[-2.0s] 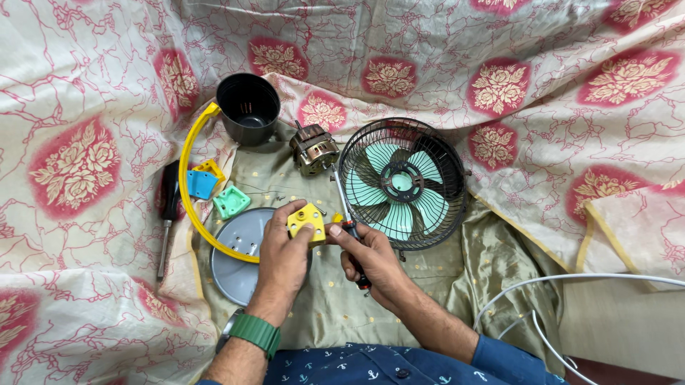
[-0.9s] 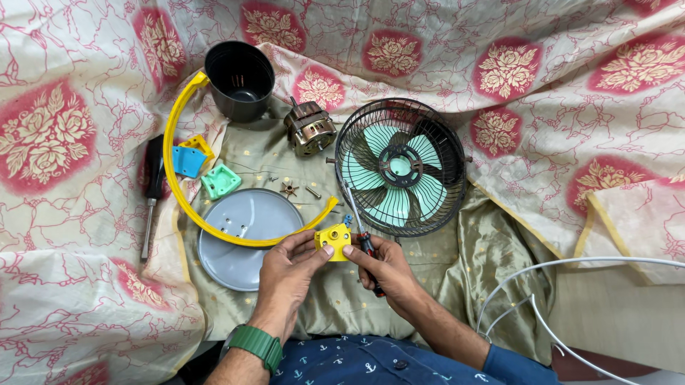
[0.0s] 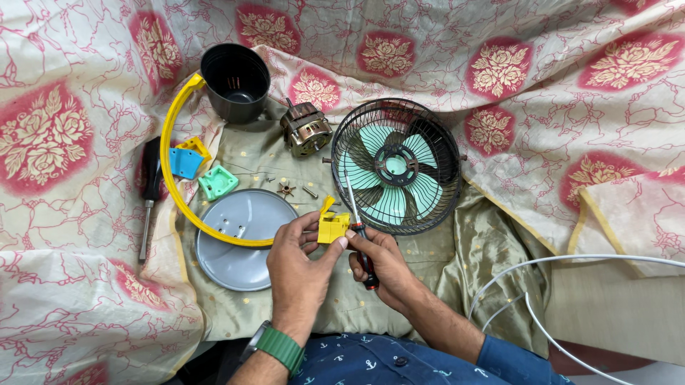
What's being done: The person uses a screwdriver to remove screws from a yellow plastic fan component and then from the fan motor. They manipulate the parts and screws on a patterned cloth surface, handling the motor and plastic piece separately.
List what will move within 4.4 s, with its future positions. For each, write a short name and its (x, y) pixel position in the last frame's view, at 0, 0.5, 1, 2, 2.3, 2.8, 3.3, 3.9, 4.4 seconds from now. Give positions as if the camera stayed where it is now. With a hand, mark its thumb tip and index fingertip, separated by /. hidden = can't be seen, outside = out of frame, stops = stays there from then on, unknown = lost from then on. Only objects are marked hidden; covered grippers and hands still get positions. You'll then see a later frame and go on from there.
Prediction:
yellow plastic fan bracket: (333, 227) (332, 229) (324, 226) (325, 218) (325, 226) (340, 241) (338, 250) (347, 251) (347, 251)
red and black screwdriver: (359, 228) (355, 217) (352, 213) (361, 215) (357, 214) (363, 231) (350, 241) (364, 240) (376, 248)
left hand: (342, 242)/(317, 216) (352, 244)/(336, 196) (347, 239)/(338, 199) (331, 231)/(306, 199) (312, 225)/(315, 218) (321, 249)/(315, 244) (305, 255)/(304, 257) (274, 252)/(277, 253) (261, 250)/(260, 250)
right hand: (349, 231)/(344, 240) (357, 217)/(340, 231) (355, 211)/(338, 228) (339, 233)/(342, 222) (328, 242)/(338, 221) (338, 260)/(356, 232) (339, 268)/(351, 233) (349, 253)/(360, 227) (362, 250)/(371, 267)

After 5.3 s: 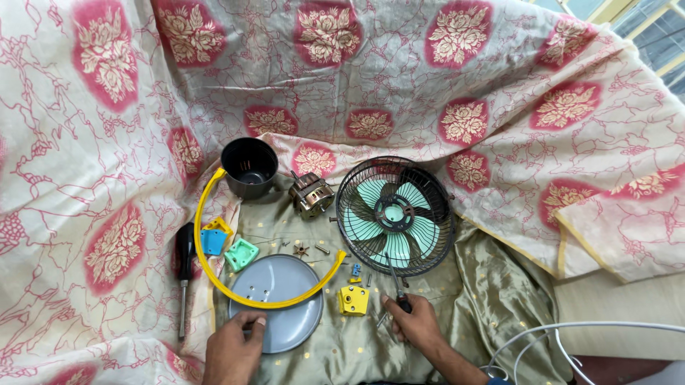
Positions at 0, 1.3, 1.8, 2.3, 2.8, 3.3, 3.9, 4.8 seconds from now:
red and black screwdriver: (400, 296) (434, 295) (445, 299) (454, 292) (458, 290) (456, 275) (472, 282) (463, 277)
metal fan motor: (311, 194) (311, 194) (311, 194) (311, 194) (311, 194) (311, 194) (324, 204) (324, 224)
curved yellow plastic arm: (200, 255) (200, 255) (200, 255) (200, 255) (200, 255) (200, 282) stops
black wire fan grille: (395, 215) (395, 215) (395, 215) (395, 215) (395, 215) (397, 225) (409, 224) (386, 215)
left hand: (261, 321)/(260, 317) (279, 334)/(272, 323) (316, 347)/(305, 327) (306, 319)/(306, 314) (299, 321)/(306, 304) (301, 327)/(304, 302) (327, 223)/(307, 182) (321, 223)/(317, 228)
right hand: (384, 298)/(393, 316) (416, 292)/(422, 321) (426, 290)/(421, 307) (431, 276)/(428, 296) (432, 274)/(435, 292) (431, 272)/(432, 280) (451, 283)/(445, 289) (441, 278)/(430, 279)

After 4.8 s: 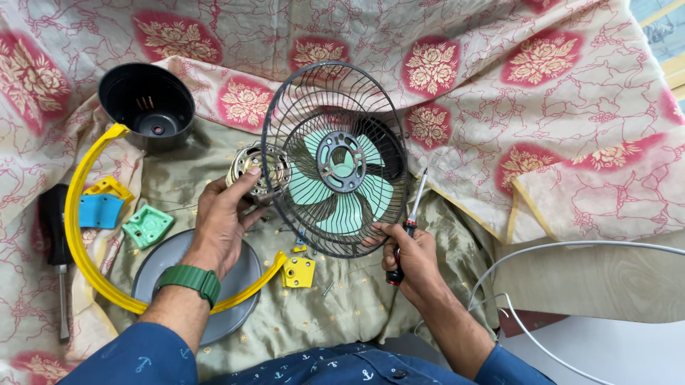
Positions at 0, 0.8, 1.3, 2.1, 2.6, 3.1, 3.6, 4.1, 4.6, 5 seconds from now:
red and black screwdriver: (410, 224) (411, 223) (402, 231) (345, 231) (350, 230) (350, 230) (344, 244) (378, 180) (392, 181) (392, 180)
metal fan motor: (259, 172) (222, 182) (208, 215) (263, 235) (256, 234) (255, 239) (265, 241) (319, 246) (329, 248) (326, 247)
black wire fan grille: (337, 160) (351, 174) (335, 183) stops
left hand: (253, 171)/(248, 176) (179, 167)/(216, 155) (175, 200)/(227, 189) (233, 197)/(268, 198) (261, 202)/(265, 201) (253, 205)/(269, 210) (302, 228)/(269, 195) (361, 266)/(311, 183) (369, 271)/(324, 183) (373, 269)/(321, 178)
right hand: (389, 226)/(377, 228) (392, 222)/(387, 229) (380, 218)/(380, 234) (318, 242)/(310, 245) (313, 242)/(310, 237) (316, 240)/(308, 252) (311, 262)/(302, 256) (325, 239)/(323, 208) (334, 222)/(327, 197) (329, 239)/(321, 205)

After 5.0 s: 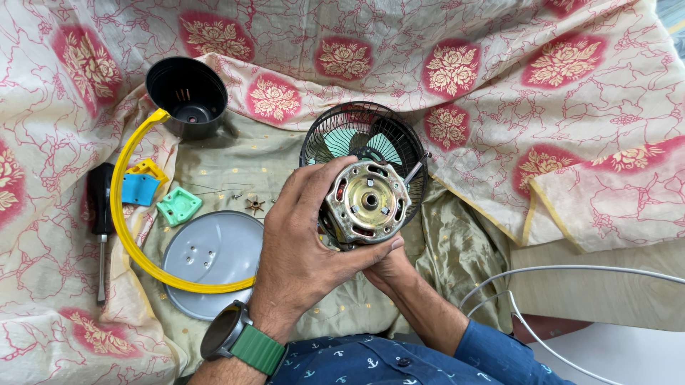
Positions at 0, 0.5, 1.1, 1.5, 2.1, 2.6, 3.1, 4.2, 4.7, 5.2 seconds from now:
red and black screwdriver: (413, 173) (415, 174) (367, 210) (358, 221) (347, 221) (344, 232) (339, 220) (351, 220) (339, 225) (328, 242)
metal fan motor: (365, 203) (366, 207) (306, 202) (264, 203) (269, 209) (260, 223) (264, 231) (316, 255) (281, 239) (249, 228)
left hand: (396, 245)/(353, 159) (393, 248)/(355, 163) (318, 199)/(285, 172) (245, 186)/(249, 188) (237, 187)/(267, 190) (217, 204)/(249, 198) (230, 203)/(257, 206) (323, 247)/(313, 236) (294, 232)/(259, 223) (272, 245)/(236, 200)
right hand: (350, 225)/(344, 195) (355, 219)/(348, 187) (330, 238)/(329, 206) (321, 236)/(320, 239) (323, 223)/(316, 249) (341, 207)/(311, 247) (329, 223)/(316, 214) (332, 236)/(325, 218) (343, 231)/(327, 209) (342, 242)/(326, 240)

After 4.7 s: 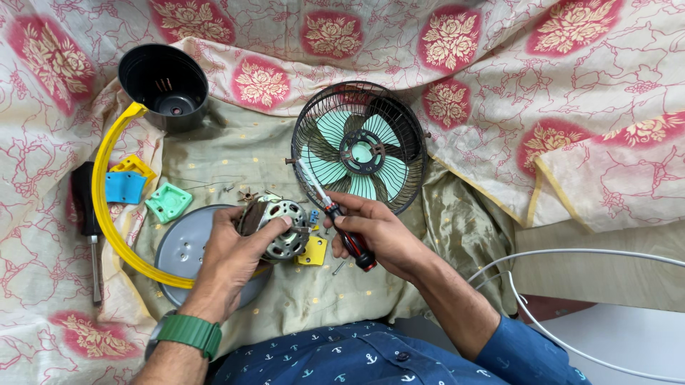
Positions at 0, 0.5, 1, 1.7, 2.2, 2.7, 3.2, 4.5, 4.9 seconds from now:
red and black screwdriver: (333, 211) (321, 228) (314, 238) (313, 242) (310, 237) (310, 238) (307, 231) stops
metal fan motor: (274, 227) (239, 217) (234, 222) (232, 217) (229, 214) (228, 213) (228, 218) stops
left hand: (286, 220)/(251, 211) (264, 234)/(225, 190) (261, 238)/(219, 194) (258, 240)/(222, 192) (254, 236)/(217, 187) (253, 230)/(210, 177) (251, 228)/(216, 186) (251, 232)/(220, 193) (251, 232)/(224, 191)
right hand: (336, 217)/(320, 195) (335, 229)/(320, 226) (327, 238)/(312, 237) (331, 237)/(314, 261) (319, 247)/(312, 241) (323, 237)/(316, 253) (329, 227)/(318, 247) (327, 246)/(326, 208) (327, 232)/(318, 210)

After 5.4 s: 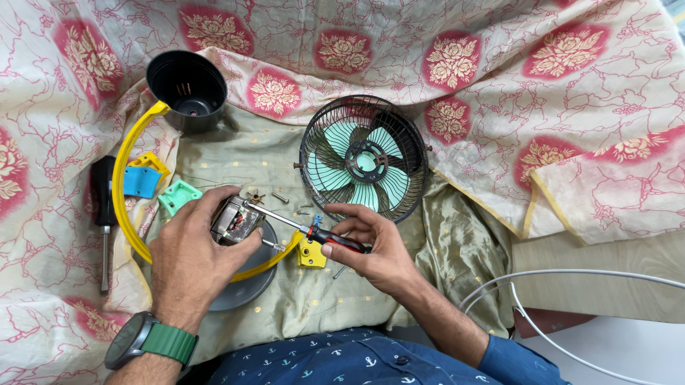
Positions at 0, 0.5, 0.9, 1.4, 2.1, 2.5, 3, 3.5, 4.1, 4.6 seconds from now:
red and black screwdriver: (310, 232) (315, 233) (314, 234) (313, 239) (319, 216) (304, 217) (311, 218) (315, 224) (315, 217) (317, 217)
metal fan motor: (237, 220) (240, 226) (239, 224) (242, 225) (270, 237) (288, 250) (296, 245) (297, 271) stops
left hand: (257, 231)/(232, 190) (260, 238)/(238, 196) (258, 236)/(235, 193) (260, 235)/(239, 194) (294, 240)/(241, 189) (302, 266)/(264, 194) (308, 237)/(283, 200) (303, 231)/(300, 225) (304, 229)/(296, 221) (297, 225)/(294, 220)
right hand: (330, 249)/(331, 213) (329, 251)/(328, 213) (326, 247)/(324, 210) (329, 245)/(318, 229) (290, 231)/(293, 222) (284, 234)/(302, 250) (295, 235)/(307, 243) (300, 249)/(308, 250) stops

